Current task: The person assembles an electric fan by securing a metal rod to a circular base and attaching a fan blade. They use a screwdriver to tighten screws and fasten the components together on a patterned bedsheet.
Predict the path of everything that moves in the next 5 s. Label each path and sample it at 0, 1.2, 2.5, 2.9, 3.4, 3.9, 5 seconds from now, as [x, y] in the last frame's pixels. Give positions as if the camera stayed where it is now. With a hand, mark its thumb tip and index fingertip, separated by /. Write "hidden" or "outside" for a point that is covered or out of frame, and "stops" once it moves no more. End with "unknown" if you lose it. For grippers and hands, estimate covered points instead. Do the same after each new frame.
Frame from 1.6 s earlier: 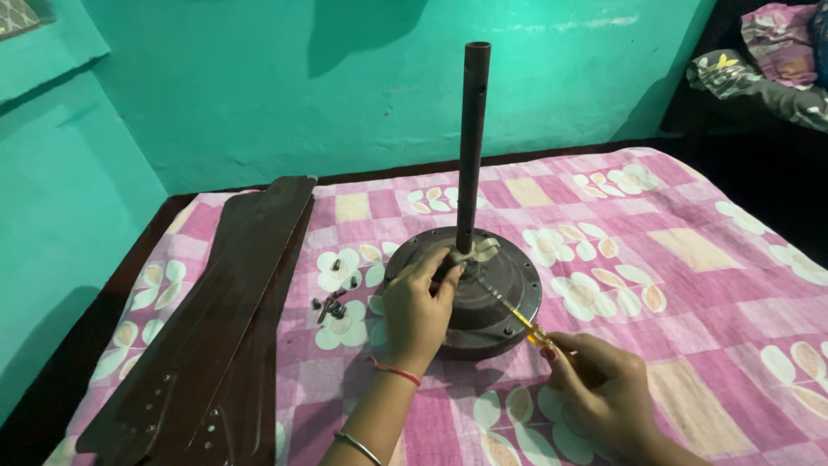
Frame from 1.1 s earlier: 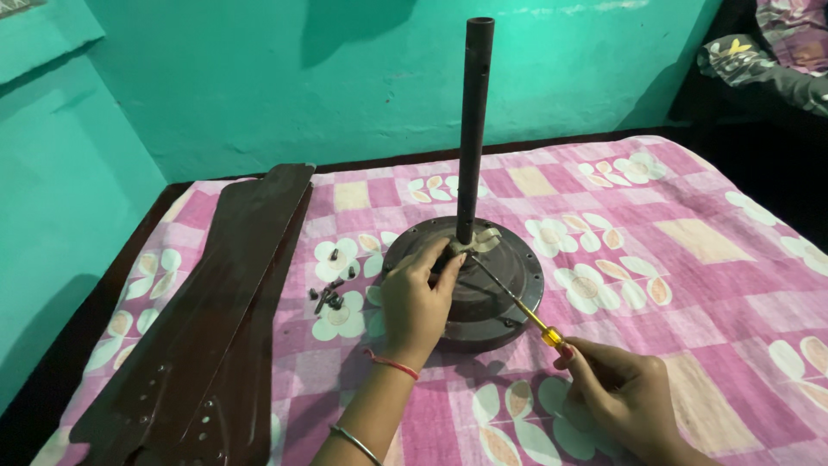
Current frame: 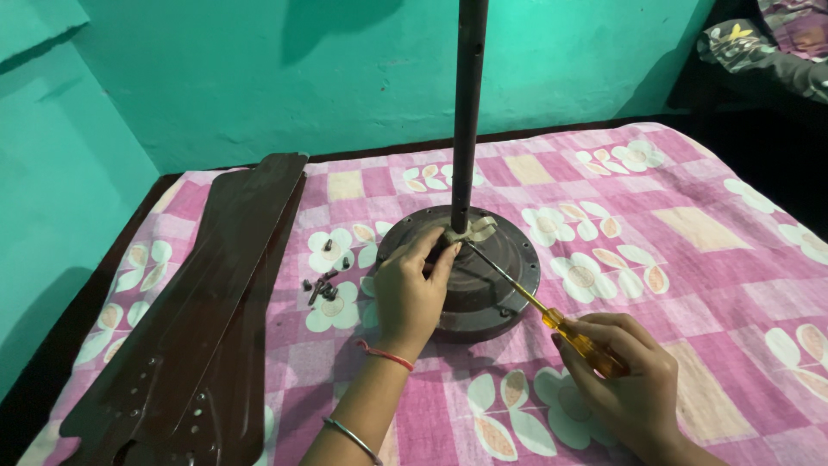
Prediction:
right hand: [562, 346]/[570, 322] [557, 337]/[551, 312] [562, 352]/[563, 322] [556, 353]/[555, 319] stops

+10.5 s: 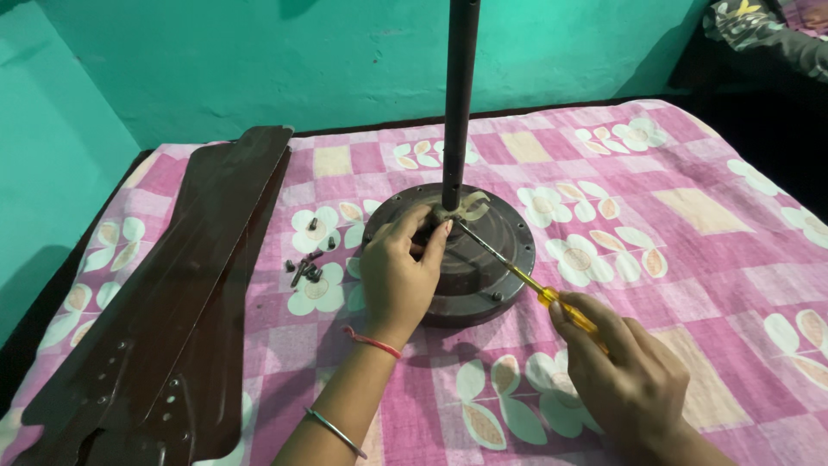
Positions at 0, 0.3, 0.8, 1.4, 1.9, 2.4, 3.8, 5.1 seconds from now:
yellow-handled screwdriver: [542, 293] [543, 294] [541, 296] [531, 301] [533, 300] [534, 303] [528, 306] [510, 345]
left hand: [448, 224]/[435, 209] [448, 224]/[435, 209] [448, 224]/[434, 207] [447, 223]/[433, 207] [448, 223]/[434, 207] [449, 223]/[435, 204] [456, 235]/[445, 198] [369, 231]/[375, 260]
right hand: [565, 322]/[560, 317] [570, 321]/[554, 312] [566, 326]/[550, 310] [548, 346]/[543, 311] [545, 335]/[543, 302] [548, 336]/[542, 306] [540, 342]/[543, 308] [506, 199]/[502, 235]

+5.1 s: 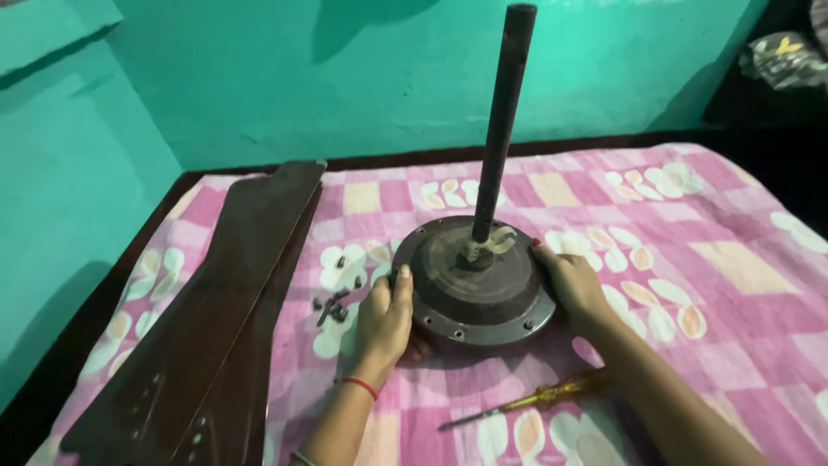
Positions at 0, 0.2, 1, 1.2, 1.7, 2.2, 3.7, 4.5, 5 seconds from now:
round dark fan motor with metal rod: [475, 281] [477, 270] [483, 266] [490, 267] [490, 265] [482, 267] stops
long dark bolt: [325, 313] [325, 313] [325, 313] [325, 313] [325, 313] hidden [326, 288] [374, 250] [446, 233]
left hand: [402, 272]/[406, 299] [408, 266]/[411, 272] [404, 258]/[397, 242] [406, 255]/[406, 246] [404, 252]/[406, 247] [339, 285]/[332, 290] [330, 271]/[331, 272] [369, 253]/[378, 245] [443, 237]/[438, 225]
right hand: [539, 243]/[534, 279] [542, 241]/[533, 267] [548, 231]/[532, 237] [539, 218]/[527, 230] [535, 216]/[532, 218] [395, 287]/[390, 277] [350, 327]/[336, 294] [536, 192]/[526, 191] [522, 193]/[512, 180]

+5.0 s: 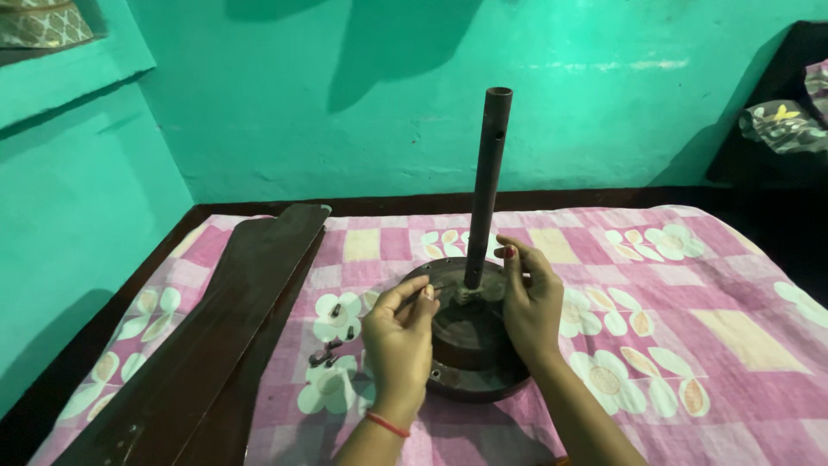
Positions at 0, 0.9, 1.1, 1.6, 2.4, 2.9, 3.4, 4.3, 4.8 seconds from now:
long dark bolt: [431, 290] [440, 278] [443, 280] [450, 280] [457, 277] [461, 278] [459, 280] [461, 278] hidden
small metal nut: [502, 249] [496, 253] [499, 253] [510, 259] [493, 272] stops
left hand: [430, 293]/[426, 279] [439, 285]/[436, 272] [443, 286]/[440, 274] [450, 285]/[447, 271] [453, 281]/[454, 271] [461, 283]/[461, 274] [470, 293]/[459, 281] [458, 296]/[461, 277] [458, 297]/[461, 276]
right hand: [509, 252]/[500, 239] [501, 260]/[494, 250] [504, 260]/[497, 248] [516, 262]/[511, 249] [497, 277]/[490, 264] stops

